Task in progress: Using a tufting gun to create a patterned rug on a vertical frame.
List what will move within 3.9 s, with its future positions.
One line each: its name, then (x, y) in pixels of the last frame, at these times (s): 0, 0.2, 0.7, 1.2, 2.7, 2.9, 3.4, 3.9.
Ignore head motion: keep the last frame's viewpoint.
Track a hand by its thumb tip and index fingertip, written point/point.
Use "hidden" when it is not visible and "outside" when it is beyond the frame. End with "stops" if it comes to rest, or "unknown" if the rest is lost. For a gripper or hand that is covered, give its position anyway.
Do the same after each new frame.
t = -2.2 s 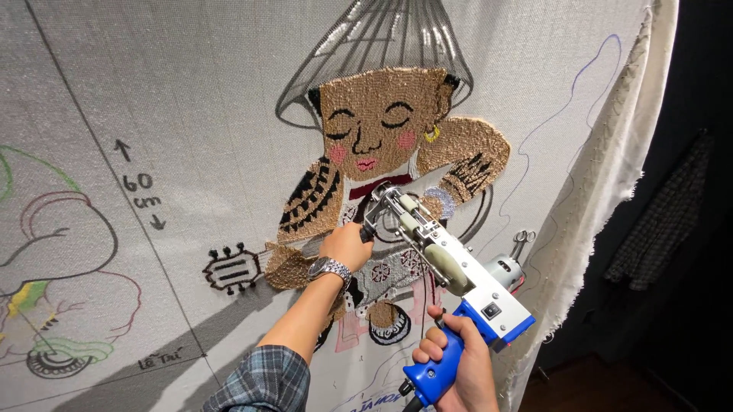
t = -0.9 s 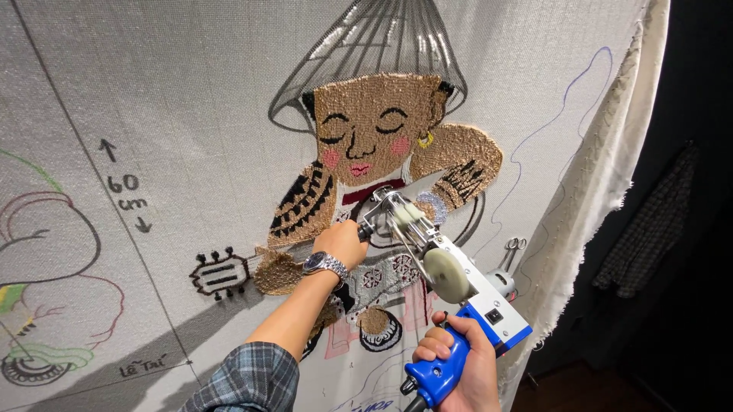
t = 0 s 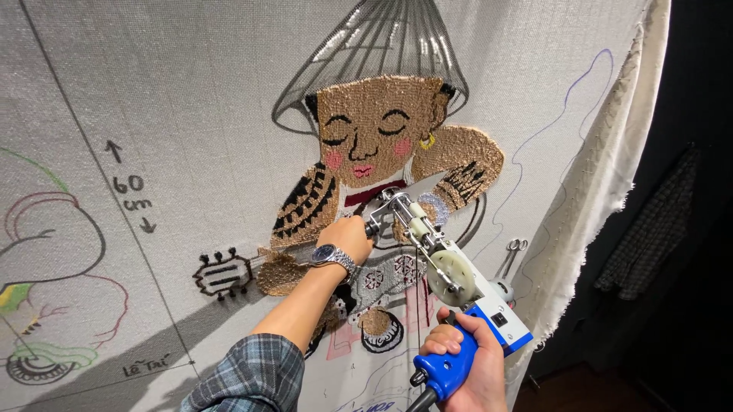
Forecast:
blue and silver tufting gun: (467, 279) (466, 279) (466, 281) (467, 280) (539, 306) (546, 307) (560, 310) (558, 313)
left hand: (370, 241)/(358, 235) (370, 240)/(358, 236) (369, 240)/(359, 235) (371, 238)/(362, 234) (464, 276)/(461, 266) (468, 276)/(462, 271) (469, 284)/(459, 271) (388, 208)/(379, 207)
right hand: (459, 316)/(448, 314) (460, 315)/(448, 314) (462, 314)/(450, 313) (463, 314)/(452, 313) (545, 377)/(515, 351) (553, 380)/(521, 352) (567, 384)/(535, 353) (566, 391)/(532, 356)

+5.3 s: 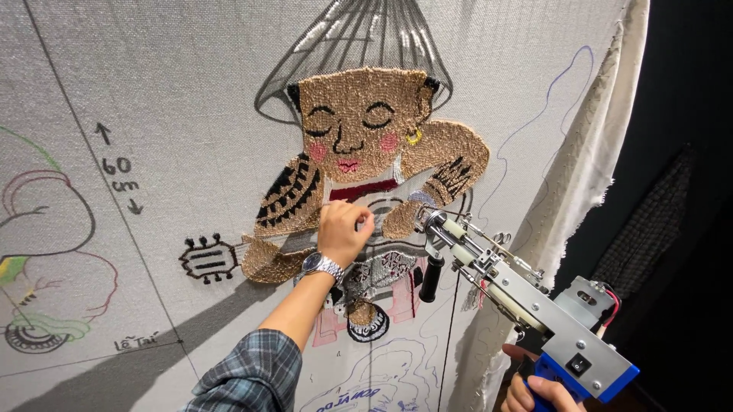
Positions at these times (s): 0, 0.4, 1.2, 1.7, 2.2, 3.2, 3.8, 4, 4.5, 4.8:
blue and silver tufting gun: (535, 307) (530, 310) (538, 318) (537, 316) (498, 341) (479, 313) (170, 276) (165, 291) (286, 314) (309, 309)
black yarn strand: (449, 343) (449, 343) (449, 343) (449, 343) (449, 343) (449, 343) (339, 378) (311, 387) (559, 257) (520, 286)
left hand: (370, 217)/(366, 219) (363, 197)/(353, 204) (369, 201)/(352, 200) (404, 289)/(392, 271) (410, 341)/(399, 317) (394, 340)/(405, 339) (96, 352)/(114, 339) (93, 371)/(112, 356) (215, 368)/(223, 372) (236, 356)/(245, 365)
right hand: (539, 380)/(511, 350) (535, 385)/(507, 354) (545, 391)/(511, 361) (554, 395)/(519, 365) outside/(505, 379) (452, 394)/(435, 357) unknown

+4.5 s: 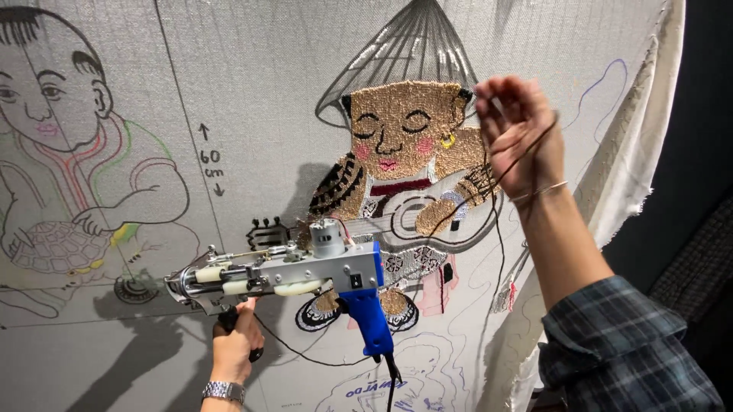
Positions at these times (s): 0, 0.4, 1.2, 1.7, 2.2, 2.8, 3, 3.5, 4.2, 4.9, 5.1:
blue and silver tufting gun: (307, 271) (325, 271) (474, 272) (498, 267) (494, 258) (494, 255) (491, 252) (460, 243) (450, 241) stops
black yarn strand: (499, 217) (475, 250) (431, 308) stops
left hand: (251, 301)/(257, 306) (267, 297)/(273, 306) (406, 260)/(405, 260) (430, 253)/(428, 260) (425, 258)/(429, 263) (428, 255)/(429, 261) (429, 254)/(426, 263) (412, 234)/(412, 235) (392, 220)/(382, 232) (386, 218)/(376, 227) (387, 219)/(376, 226)
right hand: (524, 95)/(504, 101) (420, 317)/(401, 289) (475, 314)/(466, 313) (496, 310)/(487, 308) (490, 299)/(483, 300) (488, 293)/(480, 294) (485, 289)/(476, 290) (442, 273)/(438, 274) (430, 272)/(423, 278) stops

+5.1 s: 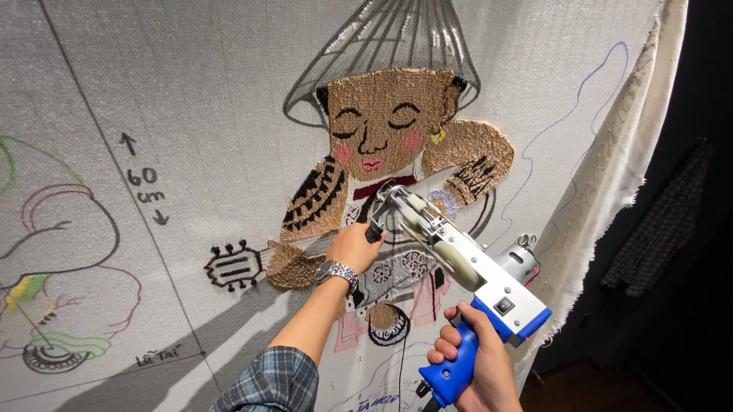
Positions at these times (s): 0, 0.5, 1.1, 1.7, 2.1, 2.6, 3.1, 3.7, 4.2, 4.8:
blue and silver tufting gun: (476, 267) (519, 279) (561, 292) (558, 301) (555, 302) (555, 304) (549, 304) (548, 303) (551, 298) (536, 294)
left hand: (387, 234)/(372, 242) (425, 263)/(432, 240) (461, 267)/(448, 267) (383, 196)/(377, 195) (389, 200)/(383, 199) (380, 203)/(376, 202) (390, 199)/(386, 197) (387, 208)/(383, 203) (445, 264)/(435, 242) (457, 273)/(449, 272)
right hand: (465, 306)/(452, 318) (519, 350)/(489, 328) (563, 370)/(529, 340) (565, 381)/(532, 352) (560, 385)/(525, 354) (559, 387)/(526, 357) (555, 384)/(523, 356) (557, 383)/(525, 356) (559, 378)/(525, 351) (540, 372)/(513, 346)

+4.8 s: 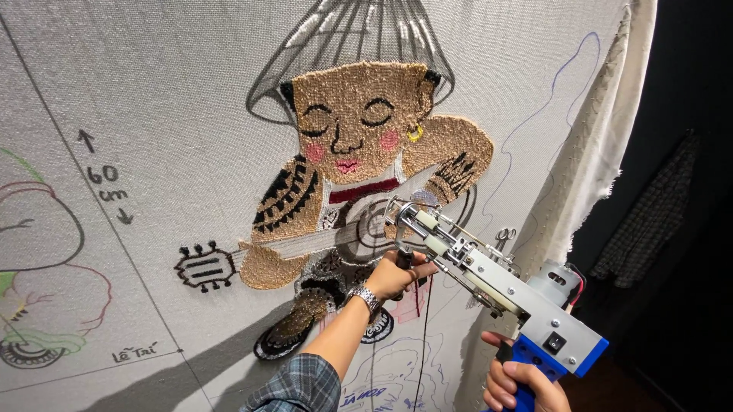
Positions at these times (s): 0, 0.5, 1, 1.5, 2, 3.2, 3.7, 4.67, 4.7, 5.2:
blue and silver tufting gun: (510, 288) (505, 284) (497, 274) (471, 263) (446, 267) (452, 274) (453, 274) (454, 268) stops
left hand: (433, 269)/(427, 267) (427, 263)/(421, 264) (419, 264)/(415, 265) (397, 253)/(397, 252) (355, 232)/(343, 227) (351, 229)/(343, 222) (351, 230)/(344, 221) (356, 230)/(347, 222) stops
right hand: (510, 366)/(487, 340) (503, 360)/(482, 334) (495, 348)/(472, 326) (458, 329)/(441, 308) (420, 314)/(409, 306) (425, 310)/(419, 309) (429, 308)/(420, 303) (428, 311)/(419, 305) stops

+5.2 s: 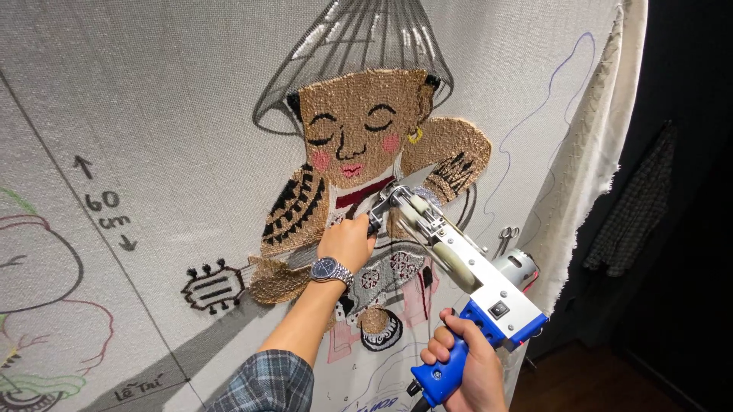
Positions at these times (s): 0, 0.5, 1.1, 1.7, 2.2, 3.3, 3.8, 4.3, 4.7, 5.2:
blue and silver tufting gun: (472, 268) (472, 267) (474, 268) (474, 267) (477, 266) (480, 266) (484, 265) (486, 261) stops
left hand: (372, 240)/(361, 231) (373, 239)/(361, 229) (374, 238)/(363, 226) (375, 238)/(365, 225) (377, 237)/(366, 225) (380, 234)/(370, 223) (381, 232)/(372, 221) (383, 226)/(375, 216) stops
right hand: (452, 318)/(444, 316) (453, 319)/(443, 314) (453, 318)/(445, 314) (455, 317)/(446, 314) (457, 318)/(447, 311) (461, 319)/(451, 312) (463, 315)/(454, 309) (465, 312)/(457, 308) stops

